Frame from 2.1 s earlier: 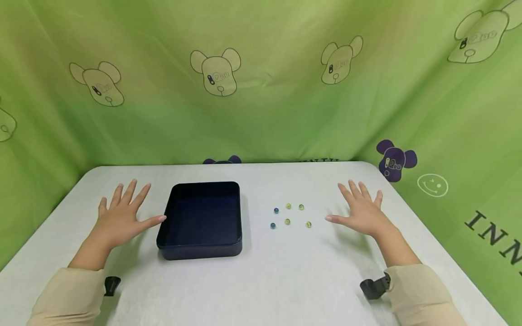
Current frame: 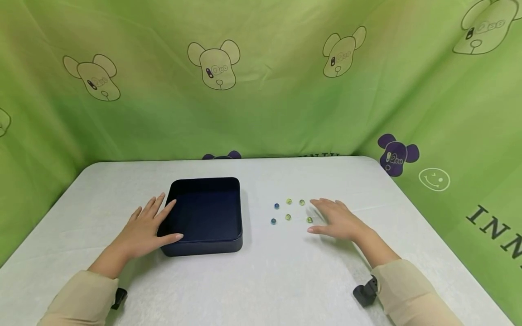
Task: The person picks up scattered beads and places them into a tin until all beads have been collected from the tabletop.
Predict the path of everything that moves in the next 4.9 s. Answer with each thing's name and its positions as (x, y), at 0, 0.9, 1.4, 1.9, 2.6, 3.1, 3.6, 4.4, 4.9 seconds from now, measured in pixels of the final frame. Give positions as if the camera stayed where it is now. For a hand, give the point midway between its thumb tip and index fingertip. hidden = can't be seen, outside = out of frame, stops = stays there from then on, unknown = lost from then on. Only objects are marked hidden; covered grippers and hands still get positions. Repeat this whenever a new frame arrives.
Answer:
yellow-green glass bead: (310, 219) (310, 219) (309, 219) (310, 219) (310, 215) (307, 212) (303, 212) (294, 210) (286, 209)
right hand: (323, 214) (321, 219) (322, 220) (322, 220) (323, 215) (319, 212) (316, 212) (306, 212) (298, 211)

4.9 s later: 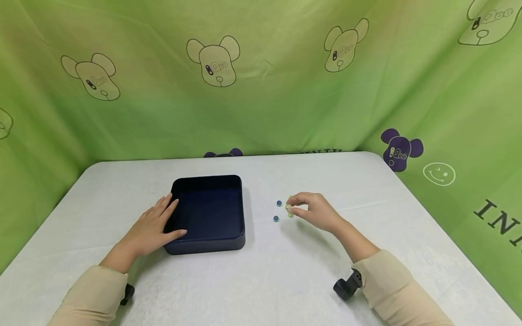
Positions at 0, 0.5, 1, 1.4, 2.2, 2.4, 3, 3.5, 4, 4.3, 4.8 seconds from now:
yellow-green glass bead: (289, 207) (278, 206) (269, 205) (262, 206) (246, 208) (242, 207) (229, 208) (219, 211) (209, 208) (204, 207) (203, 210)
right hand: (301, 208) (291, 208) (283, 208) (276, 210) (260, 211) (255, 210) (243, 211) (234, 213) (222, 211) (217, 211) (216, 212)

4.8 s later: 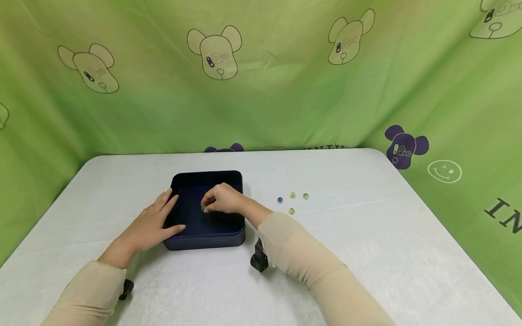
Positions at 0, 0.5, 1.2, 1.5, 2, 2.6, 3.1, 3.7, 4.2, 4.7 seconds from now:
yellow-green glass bead: (204, 208) (207, 214) (208, 215) (208, 214) (208, 197) stops
right hand: (216, 209) (220, 217) (220, 217) (220, 217) (219, 212) (224, 207) (229, 207) (236, 199) (246, 199) (259, 199)

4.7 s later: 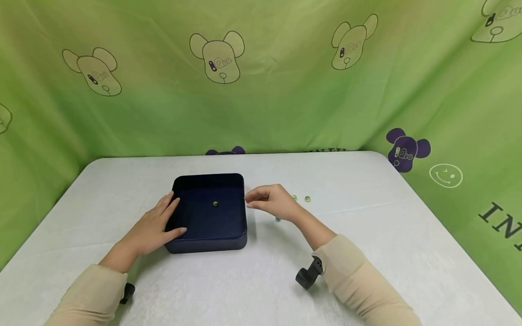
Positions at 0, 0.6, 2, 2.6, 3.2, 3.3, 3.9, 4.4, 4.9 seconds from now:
right hand: (261, 203) (273, 205) (294, 207) (303, 209) (307, 212) stops

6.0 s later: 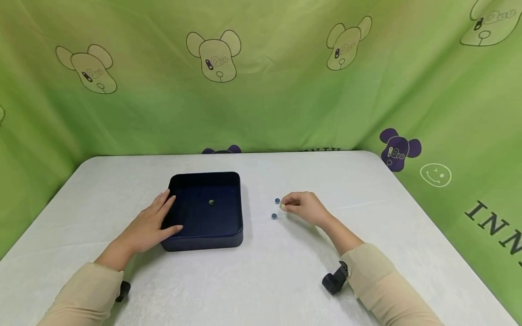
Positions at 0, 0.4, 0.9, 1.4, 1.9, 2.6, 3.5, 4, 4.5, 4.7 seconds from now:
yellow-green glass bead: (282, 206) (275, 205) (266, 203) (253, 201) (240, 204) (230, 207) (216, 208) (211, 206) (209, 210) (209, 212)
right hand: (295, 206) (287, 206) (279, 204) (267, 202) (254, 205) (244, 209) (229, 210) (224, 208) (222, 211) (221, 213)

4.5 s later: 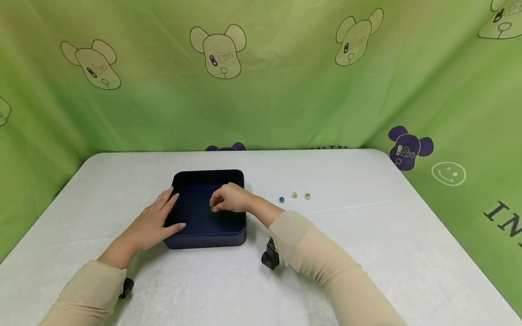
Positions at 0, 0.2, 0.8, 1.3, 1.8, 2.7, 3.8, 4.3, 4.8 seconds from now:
right hand: (225, 209) (225, 211) (226, 216) (227, 216) (227, 216) (232, 209) (240, 204) (246, 203) (253, 202)

